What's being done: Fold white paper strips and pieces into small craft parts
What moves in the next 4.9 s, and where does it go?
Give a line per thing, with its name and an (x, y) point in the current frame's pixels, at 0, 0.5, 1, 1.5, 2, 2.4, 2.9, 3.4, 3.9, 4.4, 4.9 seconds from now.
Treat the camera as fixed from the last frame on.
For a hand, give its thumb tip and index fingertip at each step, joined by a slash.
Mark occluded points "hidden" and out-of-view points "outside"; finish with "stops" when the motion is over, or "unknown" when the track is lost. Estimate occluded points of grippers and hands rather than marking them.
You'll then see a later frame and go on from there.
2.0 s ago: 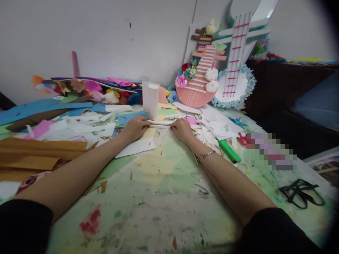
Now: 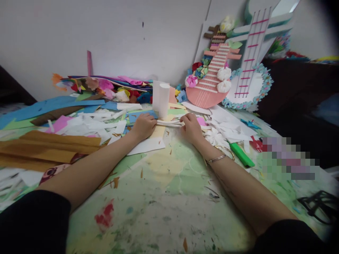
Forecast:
rectangular white paper piece: (147, 145) (147, 145) (147, 145) (147, 145) (147, 145) (147, 145) (146, 145) (165, 122) (173, 161) stops
left hand: (155, 123)/(154, 127) (155, 123)/(153, 127) (154, 123)/(154, 127) (154, 123)/(154, 126) (156, 124)/(155, 126) (157, 123)/(156, 127) (153, 144)/(150, 136) (157, 123)/(153, 125) (168, 161)/(159, 151) (164, 162)/(163, 159) (165, 172)/(168, 175)
right hand: (187, 126)/(180, 122) (183, 123)/(179, 119) (178, 125)/(174, 128) (180, 126)/(175, 125) (181, 126)/(177, 127) (180, 127)/(175, 127) (179, 126)/(175, 123) (170, 132)/(169, 112) (179, 153)/(178, 141) (180, 167)/(172, 165) (180, 171)/(174, 172)

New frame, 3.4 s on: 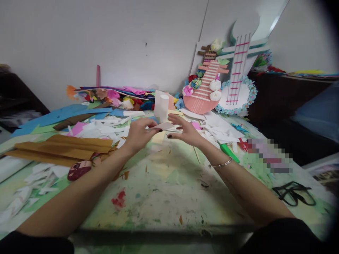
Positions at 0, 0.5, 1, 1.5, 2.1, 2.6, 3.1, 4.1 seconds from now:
rectangular white paper piece: (165, 127) (171, 157) (170, 156) (170, 158) (167, 158) stops
left hand: (159, 128)/(156, 129) (168, 157)/(160, 150) (164, 159)/(164, 157) (165, 166)/(167, 169) (166, 171)/(166, 173) (167, 168)/(165, 170) (165, 168)/(164, 170) (165, 178)/(167, 178)
right hand: (169, 134)/(168, 119) (176, 152)/(176, 143) (177, 163)/(170, 162) (178, 166)/(172, 167) (176, 168)/(172, 171) (176, 169)/(173, 170) stops

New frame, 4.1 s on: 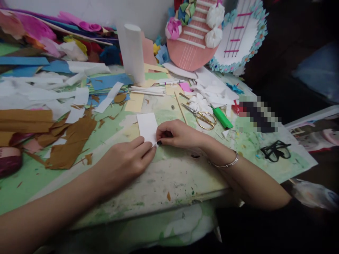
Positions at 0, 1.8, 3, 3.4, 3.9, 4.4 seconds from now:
left hand: (145, 155)/(150, 154) (154, 153)/(156, 153) (144, 163)/(157, 154) (146, 161)/(155, 149) (146, 154)/(150, 149) (145, 151)/(150, 147)

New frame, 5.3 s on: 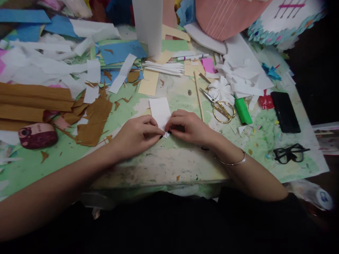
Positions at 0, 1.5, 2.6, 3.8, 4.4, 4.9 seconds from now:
left hand: (161, 135)/(164, 136) (160, 131)/(156, 133) (151, 152)/(162, 139) (156, 153)/(166, 137) (156, 153)/(167, 137) (154, 154)/(165, 139)
right hand: (172, 130)/(167, 133) (171, 133)/(167, 134) (171, 134)/(165, 133) (173, 130)/(174, 123) (178, 121)/(175, 114) (160, 111)/(155, 101)

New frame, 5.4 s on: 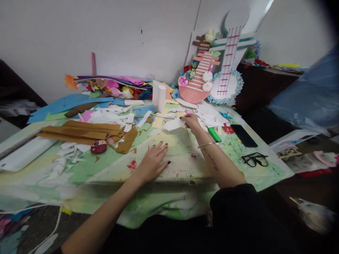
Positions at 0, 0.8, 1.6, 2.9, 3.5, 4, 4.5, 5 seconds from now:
rectangular white paper piece: (174, 125) (174, 129) (169, 130) (166, 136) stops
left hand: (167, 160)/(170, 149) (177, 143)/(178, 132) (166, 140)/(170, 137) (165, 142)/(167, 143) stops
right hand: (179, 118)/(183, 118) (193, 123)/(191, 113) (174, 140)/(167, 134) (172, 143)/(169, 145) (172, 144)/(171, 144) (173, 143)/(170, 144) (173, 143)/(168, 140) (172, 143)/(167, 140)

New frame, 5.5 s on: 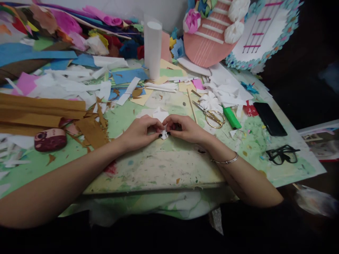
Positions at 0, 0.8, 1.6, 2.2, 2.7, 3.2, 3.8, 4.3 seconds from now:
left hand: (162, 133)/(163, 132) (157, 133)/(160, 131) (158, 133)/(160, 134) (159, 142)/(163, 141) (160, 144)/(164, 143) (158, 137)/(164, 138) (159, 132)/(160, 132) (161, 132)/(159, 133)
right hand: (170, 133)/(164, 128) (171, 132)/(164, 137) (174, 132)/(163, 138) (172, 131)/(161, 132) (170, 132)/(161, 123) (171, 132)/(162, 126) stops

